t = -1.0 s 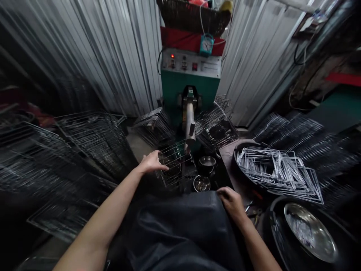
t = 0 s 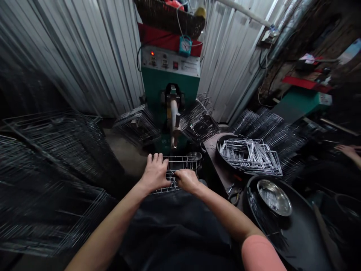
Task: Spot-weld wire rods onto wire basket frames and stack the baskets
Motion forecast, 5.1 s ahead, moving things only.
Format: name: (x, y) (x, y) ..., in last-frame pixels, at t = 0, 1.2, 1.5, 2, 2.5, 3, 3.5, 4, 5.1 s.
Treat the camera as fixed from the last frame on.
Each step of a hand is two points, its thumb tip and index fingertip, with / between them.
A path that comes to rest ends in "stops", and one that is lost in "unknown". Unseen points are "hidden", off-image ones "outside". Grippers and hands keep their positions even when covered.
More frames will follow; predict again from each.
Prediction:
wire basket: (175, 175) (175, 168) (176, 165) (176, 163) (176, 163) (175, 158) (174, 156) (173, 155) (176, 162)
wire grid jig with ring: (175, 172) (175, 166) (177, 163) (176, 162) (177, 162) (175, 156) (175, 154) (173, 152) (176, 159)
thin wire rods: (175, 175) (174, 167) (174, 165) (174, 161) (176, 159) (175, 153) (181, 150) (179, 146) hidden
left hand: (168, 180)/(167, 160) (168, 170)/(167, 154) (168, 169)/(167, 153) (168, 166)/(169, 150) (169, 161)/(169, 147) (170, 156)/(168, 143) (170, 153)/(167, 140) (170, 149)/(166, 138) (169, 161)/(168, 146)
right hand: (177, 177)/(175, 177) (176, 171)/(173, 170) (176, 169)/(174, 169) (177, 165)/(174, 165) (177, 161)/(175, 161) (177, 155)/(175, 156) (182, 150)/(180, 151) (179, 147)/(178, 147) (198, 179)/(194, 179)

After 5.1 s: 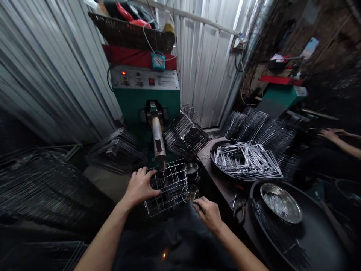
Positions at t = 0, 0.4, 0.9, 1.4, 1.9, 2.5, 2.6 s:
wire basket: (166, 188) (164, 190) (164, 187) (167, 204) outside outside outside
wire grid jig with ring: (166, 185) (165, 186) (164, 179) (179, 177) (164, 187) (167, 182) (167, 181)
left hand: (157, 190)/(155, 171) (159, 181)/(153, 164) (153, 158)/(152, 160) (156, 195)/(155, 199) outside outside outside
right hand: (194, 205)/(191, 204) (183, 171)/(182, 169) (167, 157)/(170, 158) (173, 165)/(178, 165) (170, 174)/(177, 175) (174, 172)/(177, 173) (173, 172)/(177, 173)

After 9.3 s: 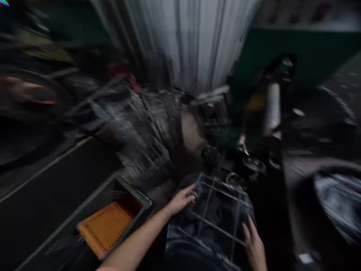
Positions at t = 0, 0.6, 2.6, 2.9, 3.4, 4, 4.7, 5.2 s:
wire grid jig with ring: (219, 218) (215, 219) hidden hidden hidden (218, 217) (236, 258) outside
flat rectangular wire frame: hidden hidden hidden hidden (214, 110) (196, 184) (214, 219) (273, 261)
left hand: (196, 198)/(197, 185) (197, 208)/(196, 188) (211, 157)/(202, 146) (229, 122)/(204, 116) (223, 124)/(203, 110) (163, 178)/(188, 149) (188, 231)/(216, 183) (231, 249)/(219, 191)

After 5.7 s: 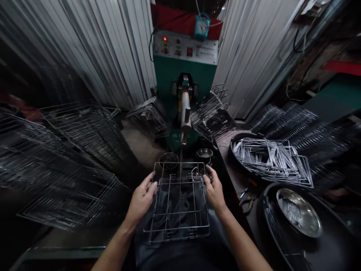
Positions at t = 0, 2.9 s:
left hand: (157, 181)/(154, 172) (156, 242)/(154, 197)
right hand: (205, 176)/(204, 167) (202, 222)/(200, 201)

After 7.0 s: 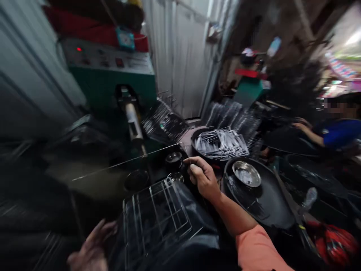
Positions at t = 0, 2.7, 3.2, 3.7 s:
flat rectangular wire frame: (130, 203) hidden hidden (154, 215)

